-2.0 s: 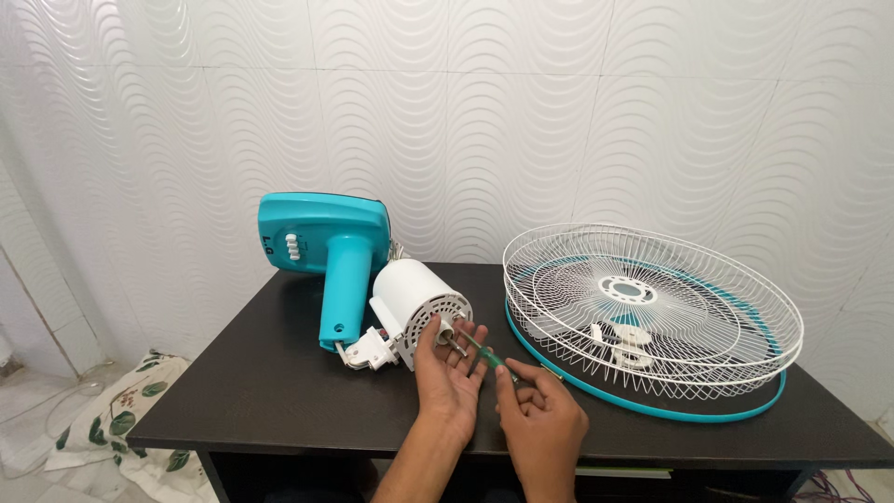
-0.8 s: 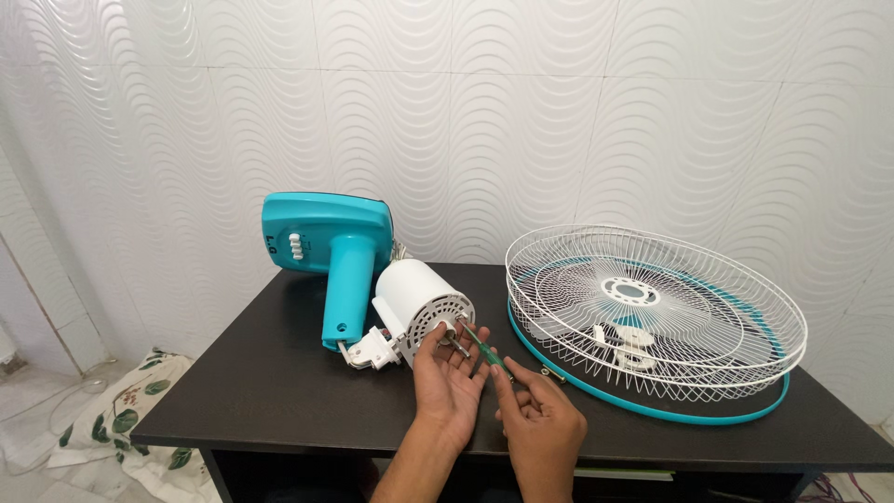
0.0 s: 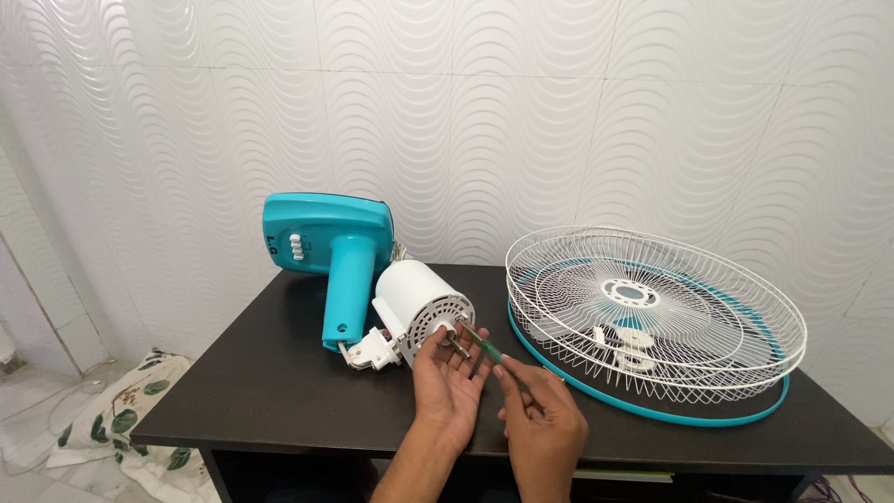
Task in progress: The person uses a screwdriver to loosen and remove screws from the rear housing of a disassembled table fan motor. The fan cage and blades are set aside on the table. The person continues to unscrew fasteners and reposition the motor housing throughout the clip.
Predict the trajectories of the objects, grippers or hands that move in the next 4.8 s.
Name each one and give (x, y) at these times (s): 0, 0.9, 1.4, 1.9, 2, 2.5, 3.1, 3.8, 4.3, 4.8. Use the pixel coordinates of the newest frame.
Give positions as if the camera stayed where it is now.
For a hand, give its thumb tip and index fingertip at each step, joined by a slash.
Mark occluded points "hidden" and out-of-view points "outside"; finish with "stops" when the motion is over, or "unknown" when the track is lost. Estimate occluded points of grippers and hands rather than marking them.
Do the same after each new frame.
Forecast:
green-handled screwdriver: (492, 352) (489, 355) (496, 358) (506, 360) (506, 360) (509, 360) (491, 370) (488, 370) (484, 367) (479, 375)
left hand: (439, 329)/(464, 328) (457, 312)/(470, 323) (452, 325)/(463, 331) (436, 337)/(461, 342) (441, 334)/(460, 339) (445, 337)/(454, 351) (421, 350)/(409, 364) (479, 349)/(486, 382) (463, 347)/(475, 364) (464, 347)/(475, 366)
right hand: (498, 378)/(506, 364) (500, 379)/(504, 363) (511, 371)/(520, 363) (524, 370)/(536, 368) (524, 370)/(536, 369) (525, 375)/(538, 374) (500, 391)/(516, 387) (494, 395)/(512, 385) (494, 395)/(510, 387) (481, 403)/(497, 393)

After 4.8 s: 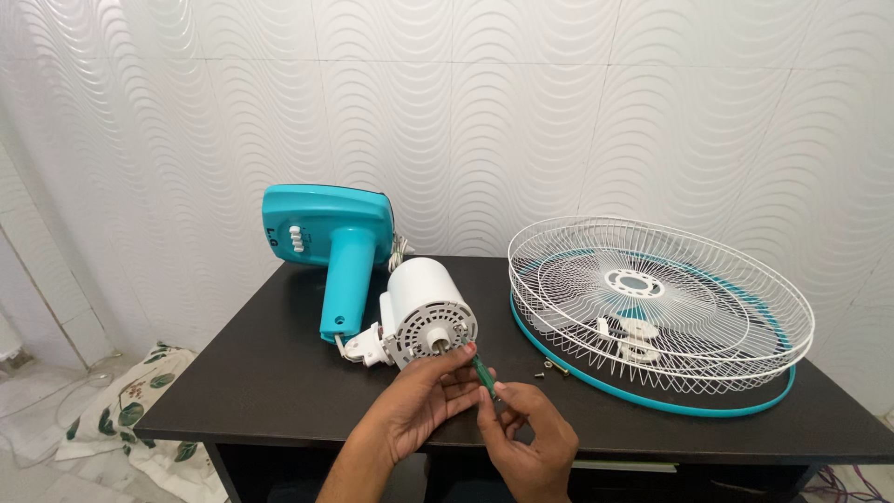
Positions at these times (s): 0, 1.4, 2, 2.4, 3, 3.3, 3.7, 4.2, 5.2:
right hand: (483, 399)/(499, 389) (477, 399)/(500, 385) (471, 408)/(487, 389) (486, 399)/(499, 409) (477, 405)/(491, 384) (478, 402)/(490, 389) (475, 406)/(500, 387) (482, 401)/(506, 380) (481, 408)/(494, 394)

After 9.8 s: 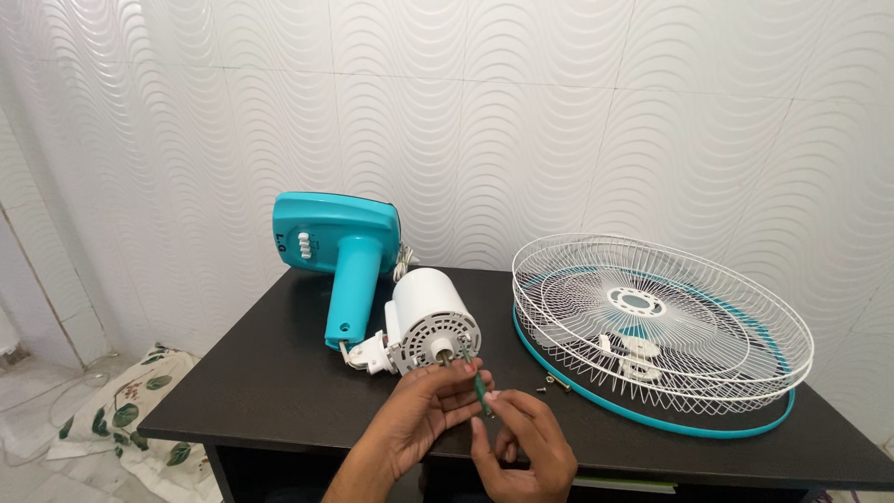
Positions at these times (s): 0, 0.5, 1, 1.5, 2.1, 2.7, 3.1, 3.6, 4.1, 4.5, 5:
green-handled screwdriver: (479, 387) (476, 385) (476, 387) (491, 371) (496, 345) (503, 350) (505, 351) (508, 351) (498, 355) (503, 353) (505, 352)
left hand: (465, 363)/(480, 370) (469, 360)/(480, 368) (460, 365)/(480, 367) (454, 353)/(478, 370) (457, 367)/(444, 340) (460, 349)/(453, 343) (460, 350)/(455, 338) stops
right hand: (478, 426)/(490, 400) (483, 416)/(485, 402) (476, 422)/(491, 412) (504, 405)/(515, 381) (505, 362)/(520, 343) (514, 365)/(529, 349) (521, 363)/(535, 364) (530, 358)/(540, 365) (514, 366)/(525, 379) (524, 357)/(533, 377) (529, 351)/(534, 373)

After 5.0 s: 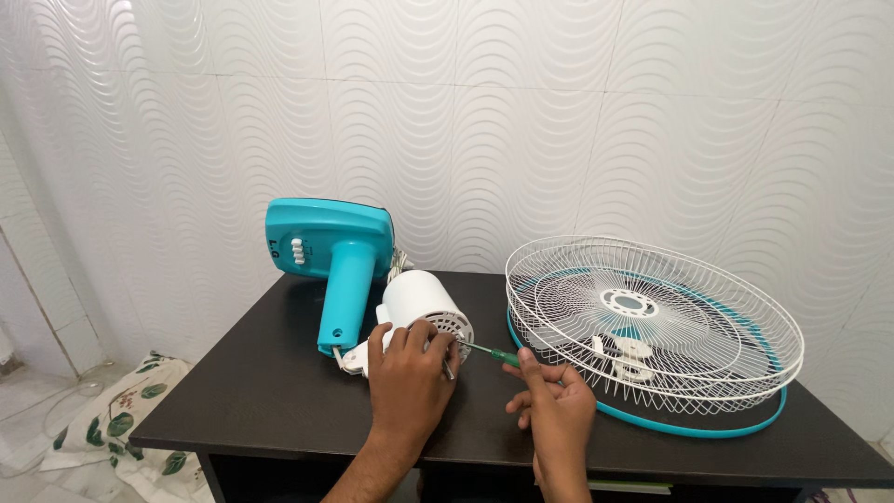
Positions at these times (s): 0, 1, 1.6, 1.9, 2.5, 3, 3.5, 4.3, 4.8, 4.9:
green-handled screwdriver: (500, 355) (499, 350) (500, 346) (502, 348) (500, 340) (497, 333) (497, 336) (513, 352) (488, 347) (489, 347)
left hand: (452, 350)/(445, 340) (452, 349)/(445, 342) (453, 347)/(441, 338) (452, 343)/(440, 337) (449, 343)/(440, 335) (447, 343)/(439, 334) (448, 343)/(438, 334) (448, 362)/(425, 293) (442, 358)/(417, 297) (441, 359)/(416, 297)
right hand: (524, 353)/(529, 375) (519, 346)/(526, 368) (508, 336)/(501, 349) (508, 341)/(503, 348) (505, 330)/(498, 337) (502, 319)/(495, 329) (503, 323)/(493, 334) (511, 322)/(504, 327) (452, 332)/(453, 341) (454, 336)/(454, 345)

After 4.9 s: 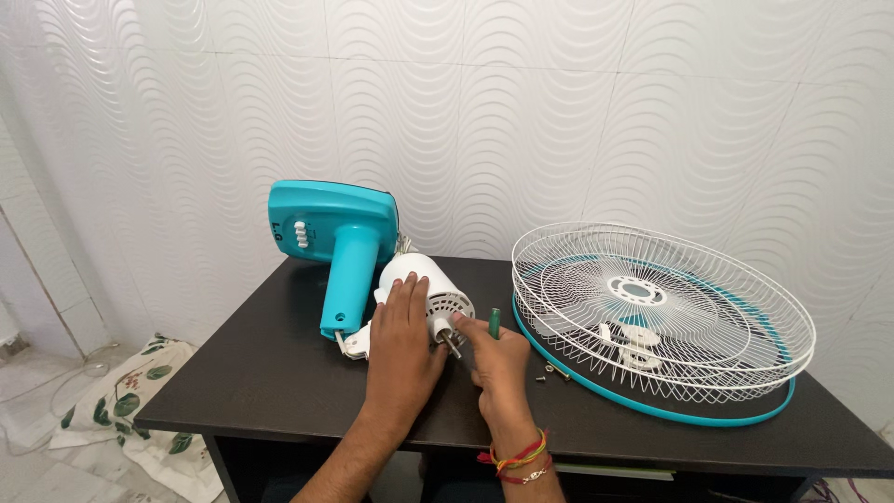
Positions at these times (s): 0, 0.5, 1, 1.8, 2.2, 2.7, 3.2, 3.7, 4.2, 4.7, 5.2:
green-handled screwdriver: (493, 333) (482, 330) (491, 335) (515, 357) (539, 356) (588, 361) (525, 350) (580, 366) (586, 370) (573, 351) (491, 371)
small metal screw: (457, 326) (456, 326) (465, 320) hidden hidden (523, 363) hidden hidden hidden hidden hidden
left hand: (445, 344)/(420, 282) (445, 341)/(419, 282) (446, 342)/(420, 282) (447, 341)/(420, 282) (447, 343)/(421, 282) (446, 343)/(422, 281) (447, 344)/(422, 282) (447, 343)/(424, 282) (447, 343)/(424, 283) (448, 345)/(423, 280) (421, 279)/(389, 250)
right hand: (458, 321)/(458, 330) (456, 318)/(452, 334) (466, 322)/(475, 340) (489, 372)/(500, 368) (510, 373)/(521, 370) (559, 351)/(572, 372) (506, 361)/(515, 371) (554, 366)/(569, 394) (561, 372)/(571, 399) (553, 334)/(565, 382) (485, 366)/(484, 356)

